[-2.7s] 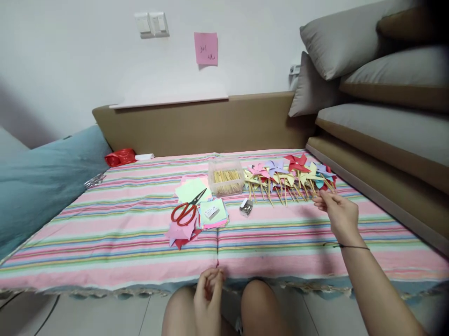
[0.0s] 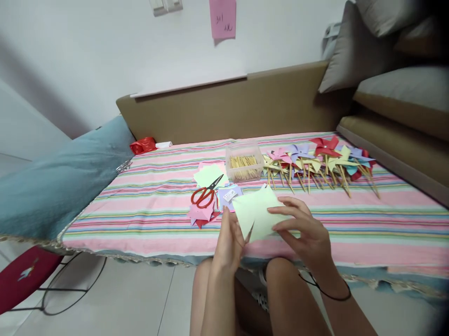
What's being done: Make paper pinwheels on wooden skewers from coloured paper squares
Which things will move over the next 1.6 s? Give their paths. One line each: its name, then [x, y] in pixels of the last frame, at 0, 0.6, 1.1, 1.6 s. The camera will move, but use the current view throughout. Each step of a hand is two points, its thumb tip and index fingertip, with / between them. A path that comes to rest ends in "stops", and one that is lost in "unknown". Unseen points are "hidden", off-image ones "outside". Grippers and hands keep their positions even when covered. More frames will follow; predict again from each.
light green paper square: [258, 214] [286, 281] outside outside
left hand: [231, 205]/[252, 207] [275, 284]/[260, 248] outside/[283, 300] [323, 335]/[284, 293]
right hand: [277, 222]/[274, 231] [330, 325]/[322, 296] outside outside

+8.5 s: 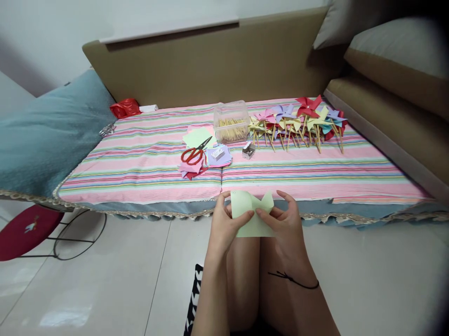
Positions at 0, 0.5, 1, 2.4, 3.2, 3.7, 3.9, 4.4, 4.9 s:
light green paper square: [253, 215] [256, 214] [258, 212] [259, 210] [259, 210] [259, 210] stops
left hand: [256, 211]/[237, 196] [242, 204]/[229, 197] [248, 204]/[244, 202] [251, 204]/[254, 206] [257, 207]/[248, 199] [257, 205]/[244, 199] [252, 201]/[252, 202] [257, 206]/[251, 200] [259, 205]/[245, 196]
right hand: [259, 207]/[277, 192] [262, 206]/[280, 192] [263, 206]/[281, 191] [264, 205]/[283, 189] [264, 205]/[284, 190] stops

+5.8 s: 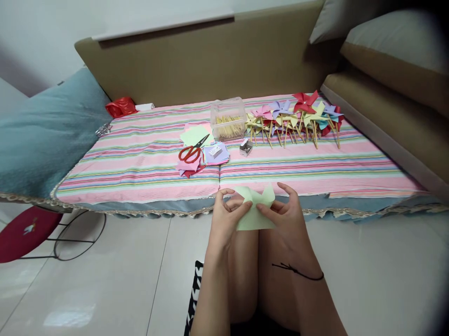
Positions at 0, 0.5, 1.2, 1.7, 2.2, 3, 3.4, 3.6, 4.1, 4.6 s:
light green paper square: [255, 206] [254, 211] [251, 208] [252, 212] [234, 199] [244, 192] [248, 191] [248, 191] [248, 191] [245, 193]
left hand: [253, 202]/[234, 194] [255, 207]/[232, 196] [251, 205]/[226, 196] [253, 208]/[230, 195] [229, 195]/[212, 191] [243, 196]/[218, 194] [245, 196]/[222, 193] [246, 196]/[223, 193] [246, 195]/[223, 193] [240, 194]/[215, 192]

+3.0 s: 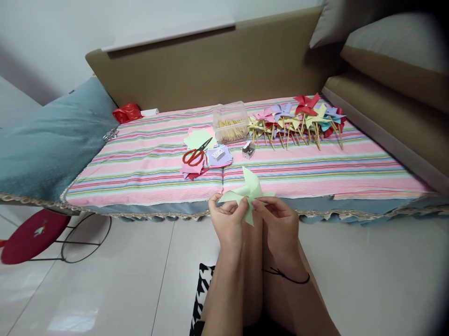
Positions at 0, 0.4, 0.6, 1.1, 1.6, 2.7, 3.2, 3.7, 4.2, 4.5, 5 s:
light green paper square: [248, 193] [251, 192] [252, 192] [252, 192] [248, 194] [254, 211] [252, 204] [233, 154] [231, 135] [236, 136] [231, 135]
left hand: [246, 197]/[222, 195] [248, 197]/[226, 195] [249, 197]/[227, 194] [249, 196]/[227, 194] [244, 195]/[219, 194] [255, 210]/[237, 197] [251, 201]/[232, 190] [231, 153]/[213, 152] [229, 133]/[216, 137] [233, 135]/[220, 139] [230, 134]/[216, 138]
right hand: [254, 201]/[256, 201] [255, 199]/[260, 200] [256, 198]/[260, 200] [257, 198]/[260, 201] [258, 200]/[275, 197] [256, 212]/[266, 190] [254, 202]/[265, 180] [257, 147]/[257, 146] [245, 150]/[244, 152] [247, 149]/[246, 146] [250, 144]/[250, 146]

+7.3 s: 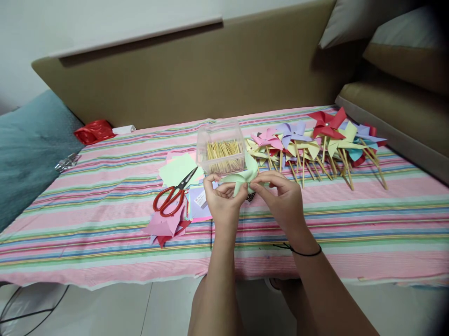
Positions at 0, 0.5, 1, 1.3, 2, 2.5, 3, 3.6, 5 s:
light green paper square: [245, 176] [248, 178] [251, 181] [252, 182] [254, 186] [255, 189] [253, 185] [253, 187] [214, 190]
metal thumbtack: [249, 185] [251, 186] [252, 187] [251, 187] hidden hidden [252, 188] [254, 189] [217, 192]
left hand: [248, 183]/[221, 181] [249, 185]/[223, 181] [251, 186]/[225, 181] [252, 187]/[226, 180] [252, 190]/[226, 179] [252, 193]/[227, 180] [253, 188]/[227, 179] [254, 189]/[231, 179] [211, 193]/[195, 180]
right hand: [253, 183]/[252, 186] [252, 186]/[254, 186] [253, 187]/[267, 172] [254, 188]/[269, 165] [255, 190]/[271, 164] [256, 190]/[270, 164] [256, 187]/[273, 158] [256, 186]/[268, 164] [221, 188]/[237, 167]

